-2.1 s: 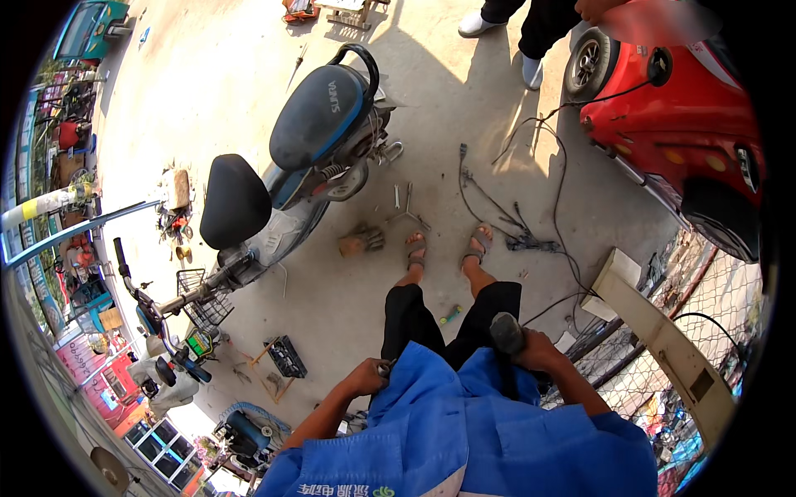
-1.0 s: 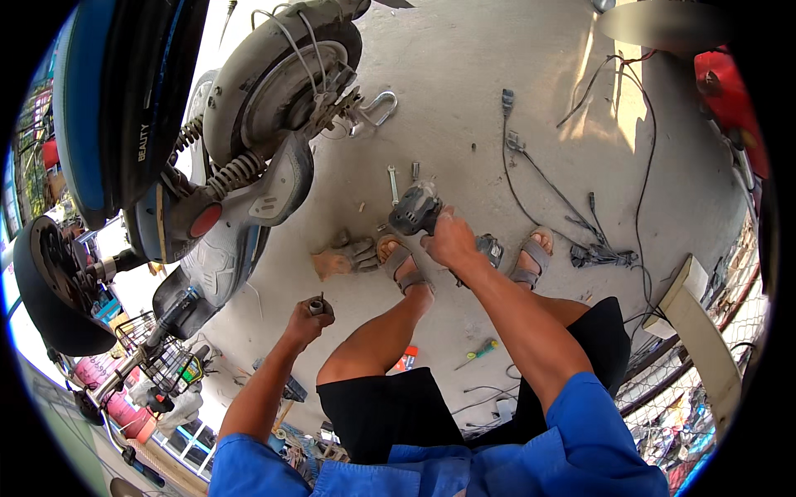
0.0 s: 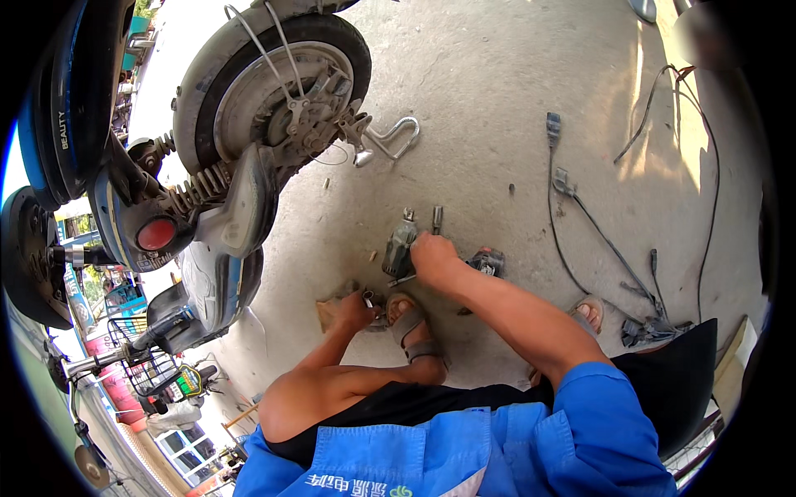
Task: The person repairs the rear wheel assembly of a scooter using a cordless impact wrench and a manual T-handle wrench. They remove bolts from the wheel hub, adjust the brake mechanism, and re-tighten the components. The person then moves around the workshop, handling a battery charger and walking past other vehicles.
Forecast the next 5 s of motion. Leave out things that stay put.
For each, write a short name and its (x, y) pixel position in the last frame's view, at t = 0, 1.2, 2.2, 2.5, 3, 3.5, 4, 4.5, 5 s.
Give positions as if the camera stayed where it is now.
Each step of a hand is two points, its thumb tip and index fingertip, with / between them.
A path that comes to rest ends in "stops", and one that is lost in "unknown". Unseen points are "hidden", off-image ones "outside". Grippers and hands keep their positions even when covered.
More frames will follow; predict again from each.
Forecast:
left hand: (379, 311)/(366, 302) (329, 157)/(336, 167) (322, 161)/(330, 164) (343, 186)/(352, 201) (352, 219)/(367, 216) (228, 336)/(236, 329) unknown
right hand: (422, 257)/(425, 249) (518, 178)/(517, 175) (472, 158)/(478, 167) (448, 146)/(447, 160) (377, 209)/(382, 197) (412, 224)/(422, 220) (546, 367)/(558, 358) unknown

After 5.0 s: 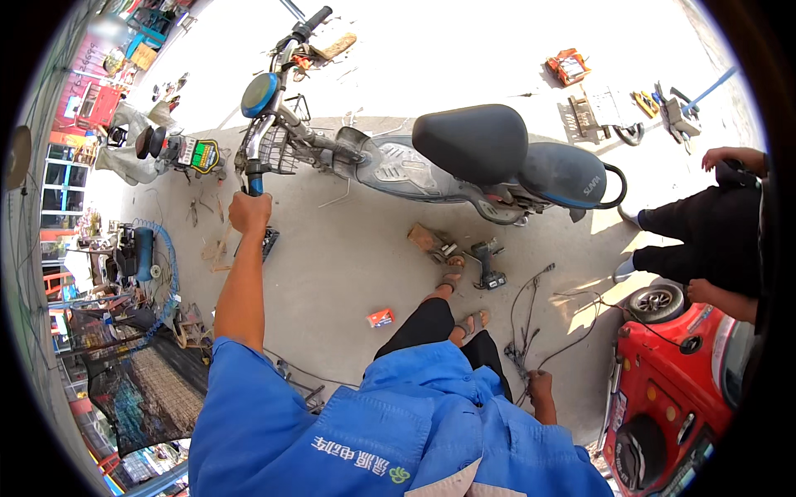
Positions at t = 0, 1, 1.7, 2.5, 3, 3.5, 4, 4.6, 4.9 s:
cordless impact wrench: (486, 263) (486, 263) (486, 263) (486, 263) (486, 263) (486, 263) (486, 263) (489, 264) (517, 267)
left hand: (263, 199)/(248, 202) (243, 180)/(229, 185) (235, 185)/(224, 186) (243, 193)/(248, 169) (471, 224)/(469, 221) (500, 197)/(501, 190) (503, 199)/(507, 190) stops
right hand: (528, 372)/(527, 375) (495, 419)/(490, 421) (476, 405)/(471, 407) (516, 285)/(516, 286) (516, 255)/(516, 253) (518, 253)/(516, 251) (499, 255)/(498, 253) (481, 260)/(488, 256) (509, 266)/(517, 264)

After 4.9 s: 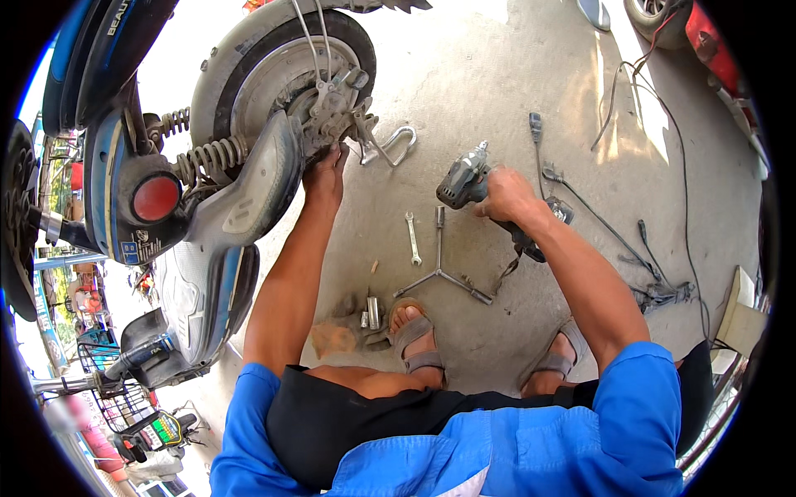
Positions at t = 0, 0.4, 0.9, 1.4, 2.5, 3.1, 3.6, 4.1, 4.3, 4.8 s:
cordless impact wrench: (491, 199) (531, 189) (537, 194) stops
Y-shaped three-way socket wrench: (439, 272) (439, 272) (438, 270) (426, 240) (384, 165) (374, 173) (381, 171) (374, 177) (376, 184) (377, 172)
right hand: (483, 214)/(491, 192) (525, 191)/(533, 175) (445, 255)/(451, 253) (425, 230)/(438, 231) (381, 160)/(378, 165) (369, 168)/(359, 172) (368, 167)/(365, 177) (368, 176)/(365, 166) (368, 178)/(367, 174) (367, 167)/(360, 170)

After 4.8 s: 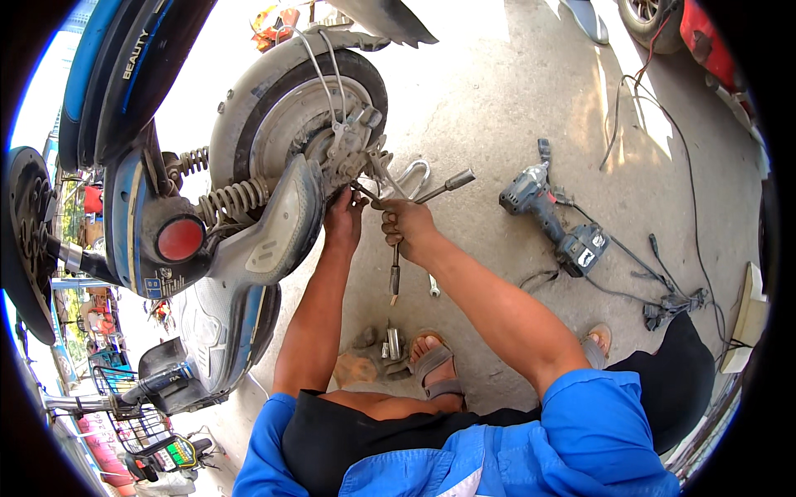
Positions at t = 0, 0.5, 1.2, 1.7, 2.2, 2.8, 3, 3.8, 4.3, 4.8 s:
Y-shaped three-way socket wrench: (396, 211) (393, 220) (398, 214) (393, 221) (401, 214) (401, 217) (402, 216) (402, 219) (402, 219) (422, 233)
right hand: (385, 203)/(377, 206) (382, 216)/(382, 206) (387, 203)/(377, 206) (386, 220)/(382, 206) (388, 206)/(385, 213) (387, 208)/(389, 218) (388, 206)/(390, 217) (391, 206)/(390, 214) (391, 206)/(387, 213) (408, 226)/(407, 231)

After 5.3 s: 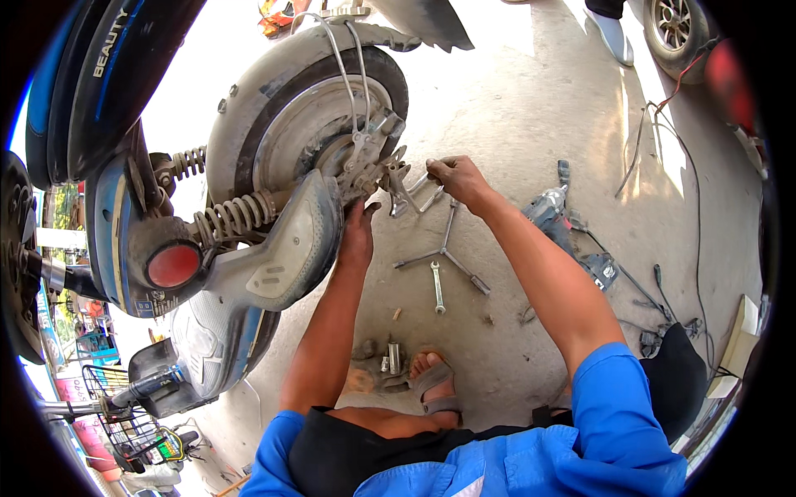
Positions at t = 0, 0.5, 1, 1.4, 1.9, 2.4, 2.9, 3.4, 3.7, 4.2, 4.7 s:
right hand: (430, 168)/(432, 180) (382, 160)/(375, 166) (391, 155)/(383, 157) (389, 157)/(381, 158) (392, 154)/(381, 151) (391, 149)/(385, 149) (392, 154)/(394, 158) (399, 169)/(401, 171) (395, 159)/(401, 166) (390, 145)/(397, 153) (393, 160)/(400, 165)

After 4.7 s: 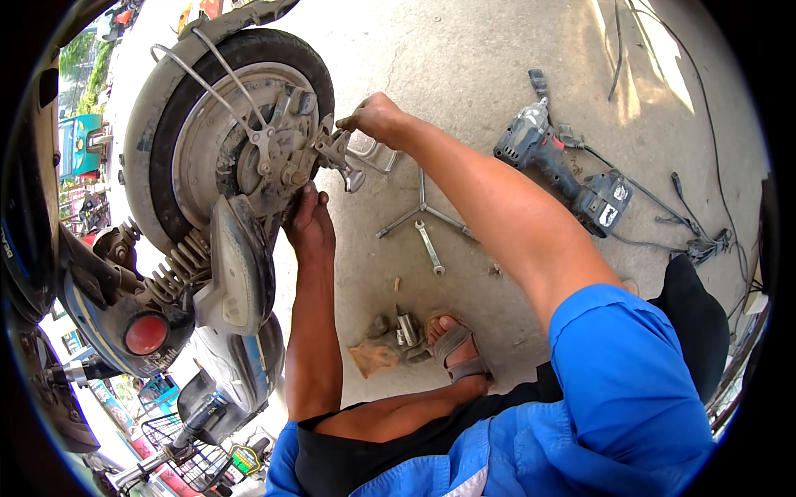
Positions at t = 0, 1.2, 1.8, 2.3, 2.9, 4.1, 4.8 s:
Y-shaped three-way socket wrench: (422, 206) (422, 206) (422, 206) (422, 206) (426, 208) (370, 208) (375, 209)
right hand: (340, 126)/(352, 127) (422, 176)/(422, 174) (309, 67)/(316, 39) (321, 68)/(327, 54) (428, 199)/(431, 197) (360, 201)/(348, 195) (361, 196)/(358, 201)

